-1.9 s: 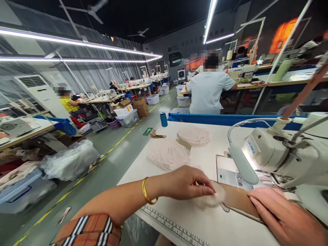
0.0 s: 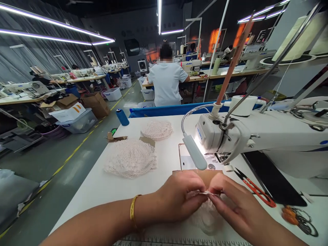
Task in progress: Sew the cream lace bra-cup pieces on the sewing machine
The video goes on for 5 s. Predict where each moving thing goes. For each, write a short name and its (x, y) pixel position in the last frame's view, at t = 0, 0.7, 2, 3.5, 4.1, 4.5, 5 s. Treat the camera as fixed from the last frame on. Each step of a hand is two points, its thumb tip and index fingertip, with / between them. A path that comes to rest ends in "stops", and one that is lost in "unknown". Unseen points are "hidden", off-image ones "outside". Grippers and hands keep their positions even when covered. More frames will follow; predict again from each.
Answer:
cream lace bra-cup piece: (206, 212) (204, 203) (207, 194) (208, 171) (203, 179) (202, 177) (205, 175)
left hand: (209, 200)/(204, 204) (194, 177)/(191, 182) (197, 179)/(196, 175) (202, 180)/(204, 177) (200, 191)/(198, 195) (198, 183)/(196, 188) (196, 173)/(200, 175)
right hand: (214, 197)/(217, 206) (202, 172)/(202, 174) (211, 170)/(203, 169) (214, 168)/(210, 169) (208, 189)/(218, 199) (209, 181)/(211, 188) (207, 183)/(203, 174)

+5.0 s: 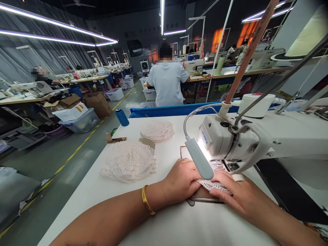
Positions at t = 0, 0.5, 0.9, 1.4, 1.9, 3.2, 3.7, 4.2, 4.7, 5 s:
cream lace bra-cup piece: (209, 183) (213, 172) (205, 181) (206, 175) (203, 174) (201, 182) (206, 199) (208, 195) (207, 187) (206, 184)
left hand: (199, 179)/(203, 183) (203, 177)/(204, 183) (197, 193)/(200, 195) (195, 181)/(194, 184) (193, 181)/(194, 186) (206, 198)/(189, 190) (199, 189)/(195, 188) (200, 190)/(195, 192) (199, 185)/(195, 183) (198, 192)/(194, 196)
right hand: (212, 192)/(207, 181) (214, 181)/(208, 183) (215, 195)/(209, 198) (216, 187)/(209, 188) (216, 187)/(212, 190) (217, 187)/(203, 178) (220, 190)/(207, 191) (220, 188)/(215, 195) (223, 185)/(206, 180) (222, 192)/(209, 197)

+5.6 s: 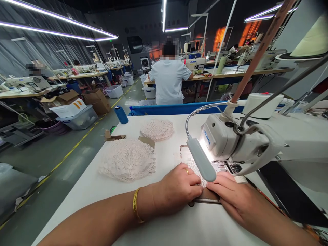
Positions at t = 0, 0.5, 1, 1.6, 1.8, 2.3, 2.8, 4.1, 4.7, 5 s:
cream lace bra-cup piece: (201, 178) (194, 162) (194, 165) (181, 200) (185, 201) (193, 211) (208, 225) outside (213, 212) (213, 211)
left hand: (196, 192)/(193, 195) (194, 182)/(191, 182) (193, 172)/(190, 166) (176, 171)/(170, 164) (174, 171)/(172, 173) (182, 184)/(176, 182) (196, 187)/(195, 193) outside (202, 187)/(194, 192) (203, 191)/(197, 190)
right hand: (220, 193)/(210, 196) (222, 186)/(204, 177) (218, 184)/(204, 171) (206, 210)/(191, 206) (208, 223)/(205, 230) (208, 218)/(209, 226) (211, 191)/(205, 190) unknown

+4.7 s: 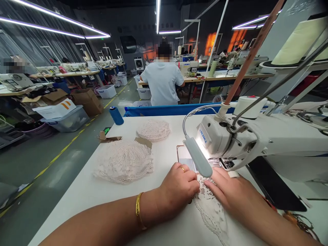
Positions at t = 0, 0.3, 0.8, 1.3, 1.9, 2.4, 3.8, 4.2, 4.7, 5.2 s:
cream lace bra-cup piece: (209, 206) (210, 206) (210, 196) (210, 195) (202, 182) (214, 177) (202, 179) (202, 176) (200, 171) (191, 161)
left hand: (198, 184)/(191, 190) (200, 187)/(194, 187) (202, 189)/(198, 178) (202, 188)/(197, 178) (192, 180)/(196, 180) (200, 177)/(194, 179) (191, 183)/(192, 185) (191, 175)/(188, 179) (189, 161)/(192, 161) (194, 189)/(187, 184)
right hand: (208, 179)/(210, 185) (210, 185)/(200, 185) (211, 179)/(201, 174) (212, 178)/(200, 172) (206, 191)/(202, 187) (208, 176)/(205, 181) (209, 187)/(204, 188) (207, 183)/(199, 178) (209, 183)/(199, 173) (210, 186)/(198, 175)

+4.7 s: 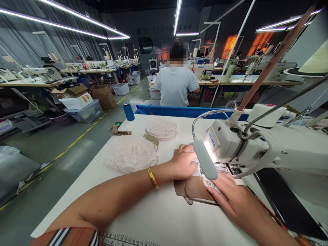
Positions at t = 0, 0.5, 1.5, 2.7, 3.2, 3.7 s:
cream lace bra-cup piece: (204, 175) (196, 163) (203, 184) (198, 172) (193, 161) (192, 157)
left hand: (194, 163)/(197, 163) (196, 191)/(189, 185) (201, 187)/(193, 187) (194, 185)/(192, 189) (196, 173)/(191, 178) (198, 174)/(191, 174)
right hand: (213, 188)/(203, 176) (214, 191)/(201, 178) (218, 191)/(214, 199) (216, 190)/(203, 183) (214, 184)/(204, 171) (213, 184)/(204, 171)

